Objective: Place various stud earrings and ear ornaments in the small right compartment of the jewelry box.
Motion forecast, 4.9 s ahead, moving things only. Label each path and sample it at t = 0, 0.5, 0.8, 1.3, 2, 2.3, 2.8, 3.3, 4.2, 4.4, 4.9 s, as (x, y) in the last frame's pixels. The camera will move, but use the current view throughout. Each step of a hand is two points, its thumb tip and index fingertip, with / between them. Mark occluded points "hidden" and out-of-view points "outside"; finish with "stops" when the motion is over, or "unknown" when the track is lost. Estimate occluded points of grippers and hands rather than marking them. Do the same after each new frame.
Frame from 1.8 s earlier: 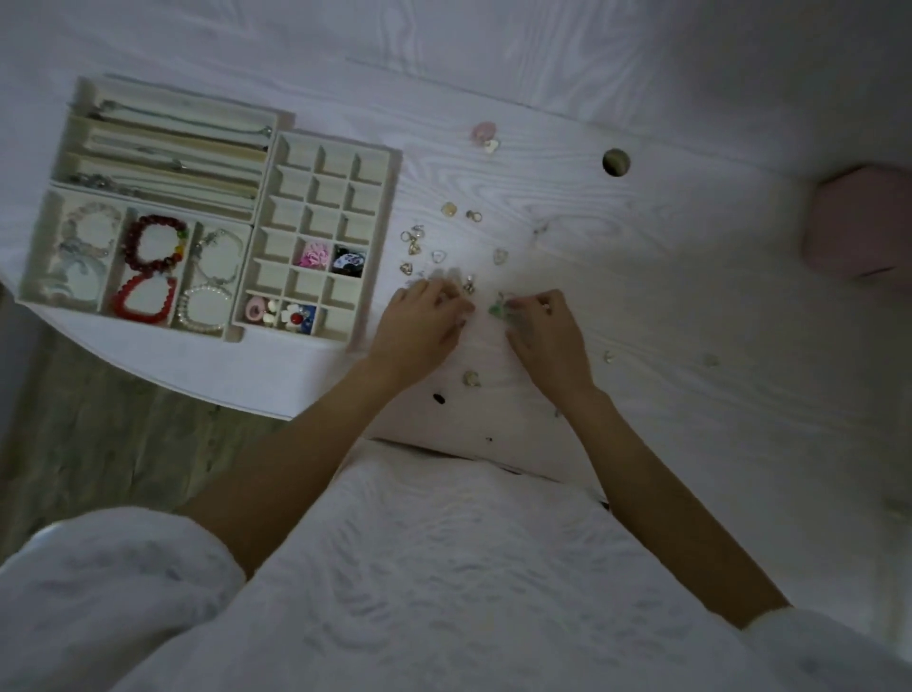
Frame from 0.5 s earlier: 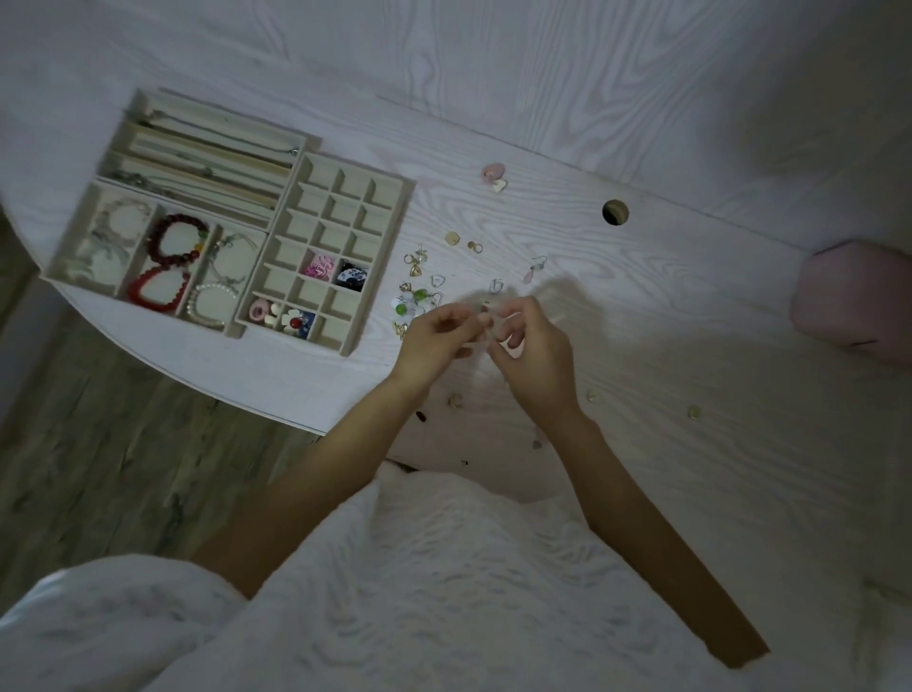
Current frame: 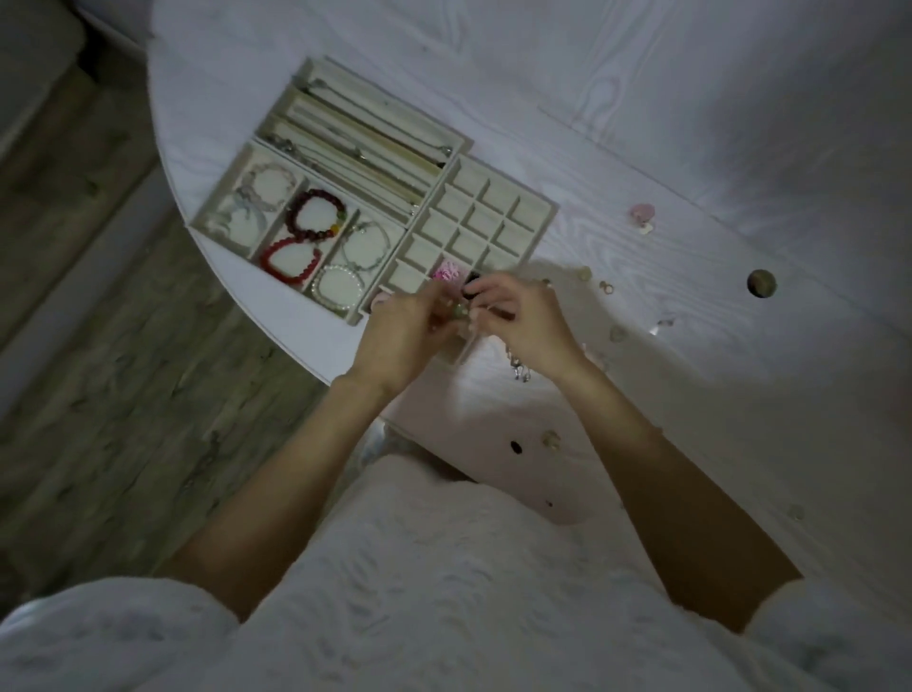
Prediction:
pale green earring: (463, 307) (448, 320) (442, 330) (449, 338) stops
pale green earring: hidden hidden (636, 438) (636, 438) (636, 438) (636, 438) (636, 438) (636, 438) (636, 438) (636, 438) (552, 396)
left hand: (460, 322)/(457, 296) (432, 343)/(438, 320) (432, 347)/(432, 333) (407, 348)/(412, 332) (419, 359)/(426, 351) (418, 365)/(430, 345) (407, 378)/(421, 351) (414, 382)/(424, 350) (526, 377)/(538, 372) (590, 427)/(598, 410) (606, 416)/(608, 400)
right hand: (473, 315)/(464, 289) (453, 322)/(455, 312) (448, 334)/(446, 321) (481, 329)/(470, 321) (473, 340)/(462, 330) (460, 350)/(456, 343) (457, 344)/(465, 353) (451, 354)/(458, 356) (617, 405)/(604, 390) (664, 468)/(669, 447) (635, 438)/(641, 441)

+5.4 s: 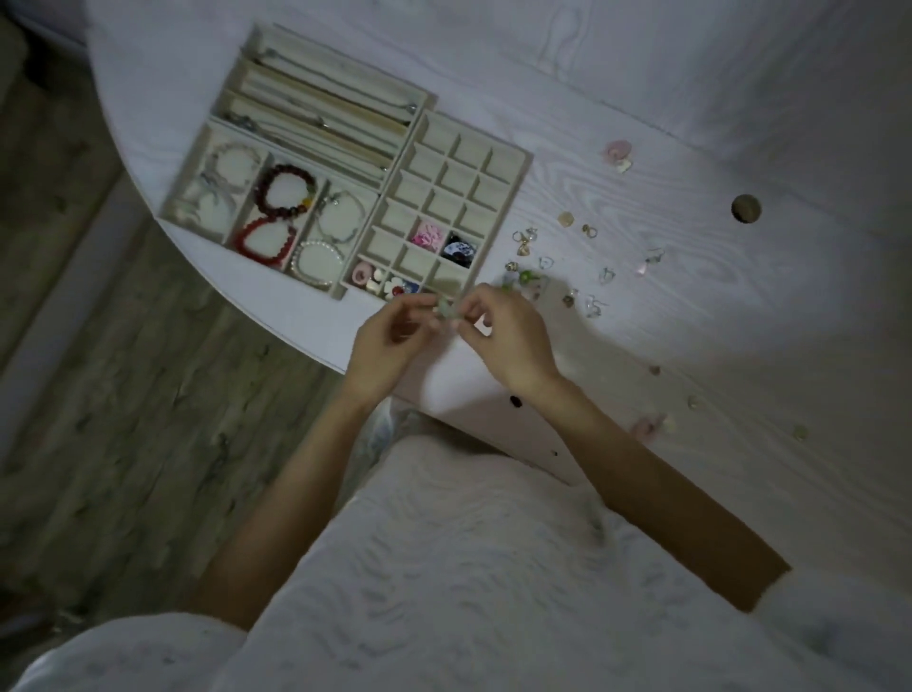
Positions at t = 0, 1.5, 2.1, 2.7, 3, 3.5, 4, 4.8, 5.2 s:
left hand: (436, 324)/(438, 301) (424, 304)/(414, 315) (439, 328)/(429, 308) (431, 330)/(430, 320) (429, 329)/(424, 328) (413, 321)/(417, 306) (434, 299)/(435, 296) (493, 285)/(492, 277) (489, 287)/(489, 272)
right hand: (456, 320)/(460, 315) (430, 283)/(432, 282) (432, 283)/(434, 279) (446, 300)/(451, 300) (436, 296)/(437, 265) (449, 306)/(441, 300) (497, 294)/(486, 289) (556, 275)/(557, 275) (523, 281)/(524, 275)

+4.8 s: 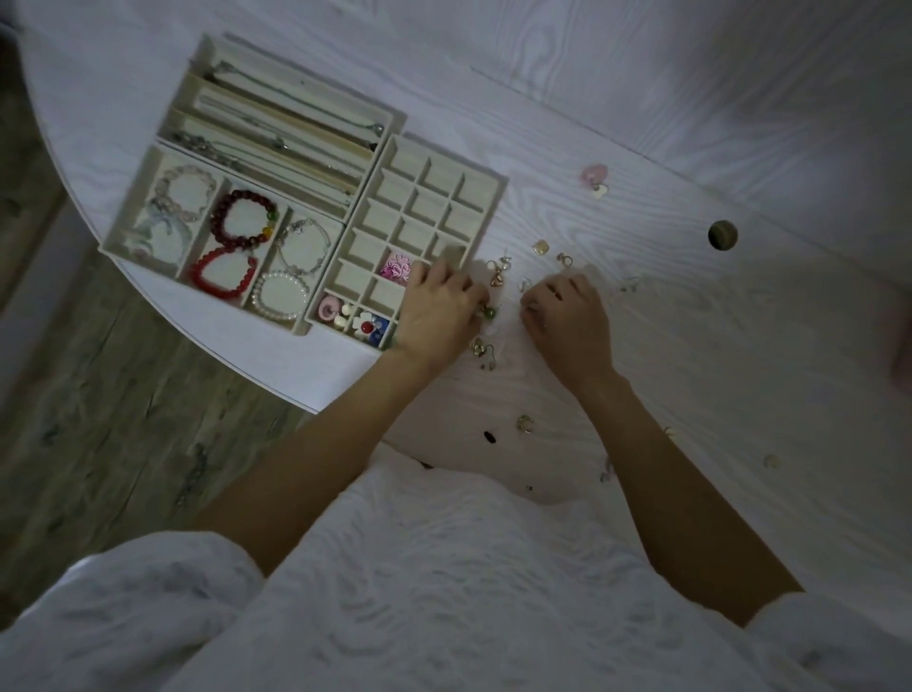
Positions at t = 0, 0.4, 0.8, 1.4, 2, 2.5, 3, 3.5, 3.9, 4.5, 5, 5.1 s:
green and white bead earring: (489, 311) (498, 299) (508, 286) (411, 304) (421, 315) (420, 314) (412, 307) stops
green and white bead earring: hidden hidden hidden (462, 332) (462, 332) (462, 332) (462, 332) (462, 332) (462, 332) (453, 316) (421, 315) (422, 313)
left hand: (469, 318)/(468, 309) (464, 319)/(465, 304) (505, 317)/(504, 256) (389, 305)/(394, 298) (398, 330)/(404, 311) (398, 321)/(405, 314) (396, 326)/(406, 318) (391, 328)/(403, 318) (421, 350)/(417, 324) (454, 331)/(450, 294) (419, 334)/(411, 316) (411, 342)/(406, 324)
right hand: (534, 306)/(535, 306) (500, 314)/(500, 308) (515, 284)/(516, 277) (429, 296)/(425, 289) (445, 314)/(432, 308) (442, 314)/(436, 314) (441, 312)/(431, 305) (460, 304)/(445, 296) (470, 346)/(474, 323) (449, 326)/(448, 314) (458, 301)/(434, 299) (477, 296)/(453, 295)

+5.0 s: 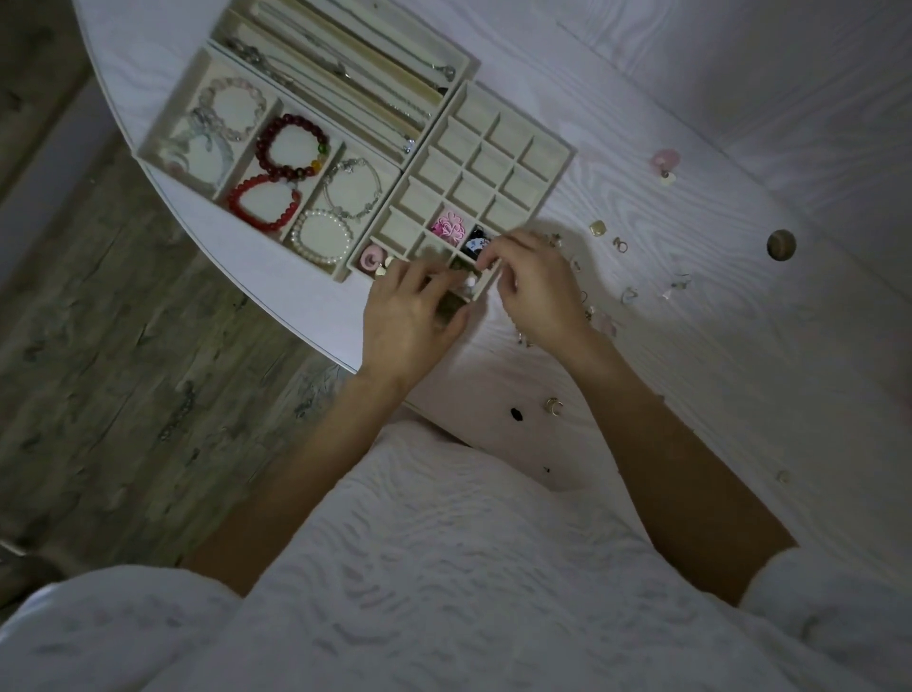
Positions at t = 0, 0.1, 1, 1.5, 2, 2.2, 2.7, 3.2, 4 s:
small pale pink and silver earring: (608, 329) (608, 329) (608, 329) (608, 329) (608, 329) (608, 329) (608, 329) (547, 299) (434, 242)
left hand: (465, 298)/(458, 279) (457, 306)/(451, 286) (450, 296)/(450, 278) (447, 292)/(451, 272) (451, 298)/(458, 283) (445, 294)/(451, 279) (544, 321)/(553, 294) (547, 296)/(556, 288) (428, 249)/(427, 242)
right hand: (509, 270)/(486, 265) (530, 268)/(505, 263) (490, 289)/(476, 288) (486, 291)/(476, 289) (493, 287)/(484, 279) (495, 288)/(486, 279) (628, 339)/(628, 316) (628, 328)/(625, 321) (460, 249)/(446, 226)

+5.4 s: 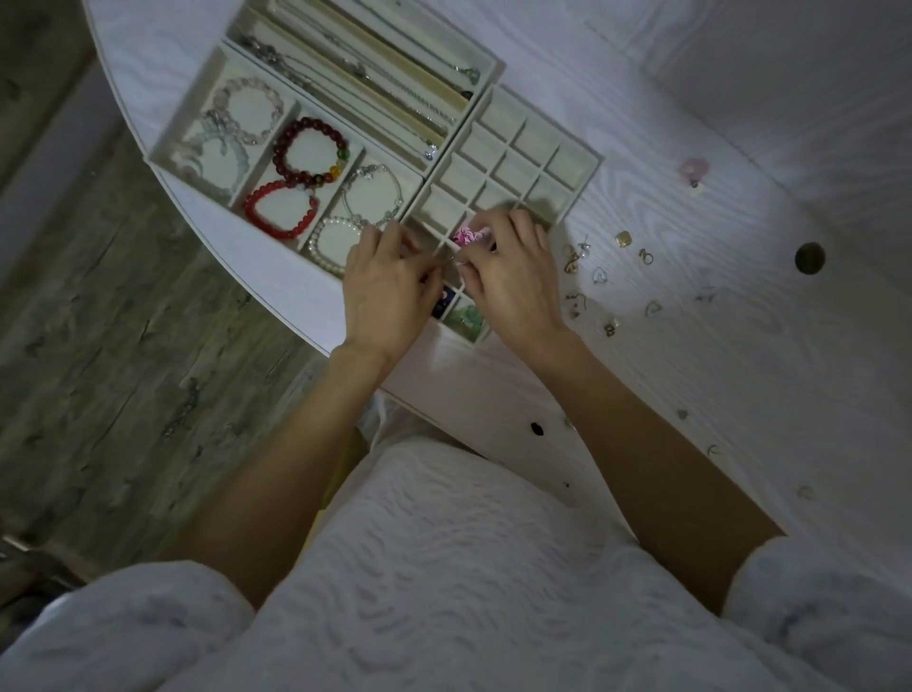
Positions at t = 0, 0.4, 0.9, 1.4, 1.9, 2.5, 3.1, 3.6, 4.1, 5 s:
small pale pink and silver earring: (703, 300) (703, 300) (703, 300) (703, 300) hidden hidden (598, 315) (467, 266) (455, 267) (459, 267)
left hand: (431, 267)/(432, 265) (437, 261)/(430, 267) (412, 298)/(425, 267) (428, 282)/(437, 262) (523, 309)/(535, 297) (677, 302)/(680, 271) (578, 339)/(589, 310) (457, 272)/(457, 269) (423, 278)/(419, 262) (432, 269)/(435, 257)
right hand: (470, 264)/(471, 259) (463, 258)/(463, 256) (497, 255)/(483, 253) (483, 276)/(478, 273) (633, 314)/(620, 302) (713, 305)/(707, 304) (595, 313)/(593, 306) (480, 260)/(472, 250) (477, 233)/(466, 218) (478, 261)/(471, 254)

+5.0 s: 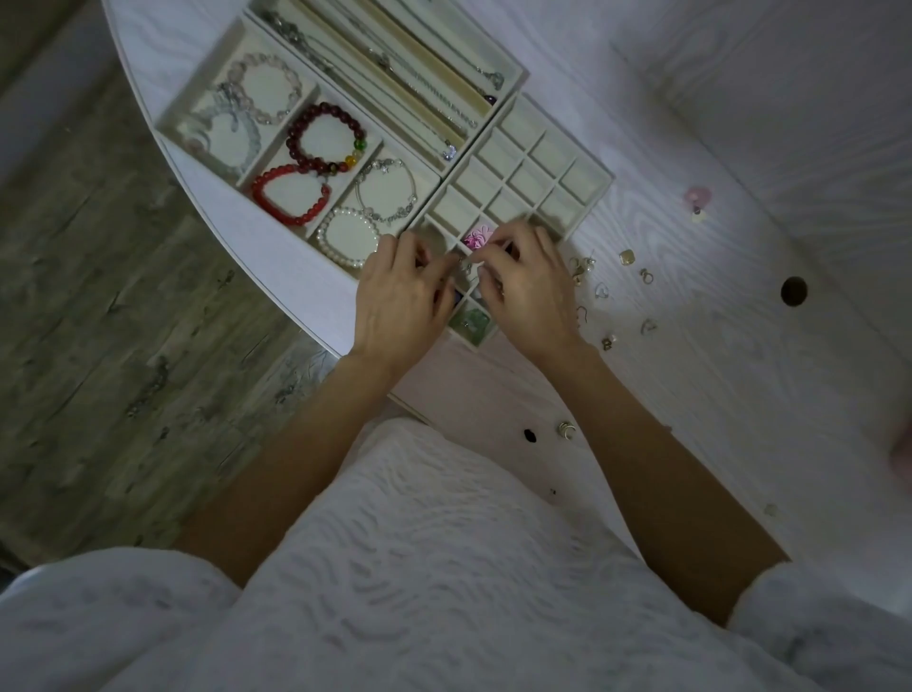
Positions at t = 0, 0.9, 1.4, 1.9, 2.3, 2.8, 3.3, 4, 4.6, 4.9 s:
pink earring with cream charm: (697, 200) (697, 200) (697, 200) (697, 200) (697, 200) (697, 200) (697, 200) (697, 201) (588, 286) (455, 270)
left hand: (443, 270)/(445, 258) (441, 278)/(447, 264) (441, 275)/(449, 265) (441, 276)/(450, 268) (439, 275)/(445, 264) (439, 266)/(441, 264) (574, 313)/(585, 299) (597, 269)/(611, 250) (590, 296)/(601, 260) (456, 271)/(455, 262)
right hand: (489, 266)/(482, 258) (481, 281)/(469, 268) (469, 273)/(483, 261) (473, 257)/(483, 259) (474, 275)/(480, 285) (487, 272)/(484, 269) (628, 372)/(638, 348) (709, 245)/(712, 211) (602, 280)/(594, 277) (470, 281)/(476, 265)

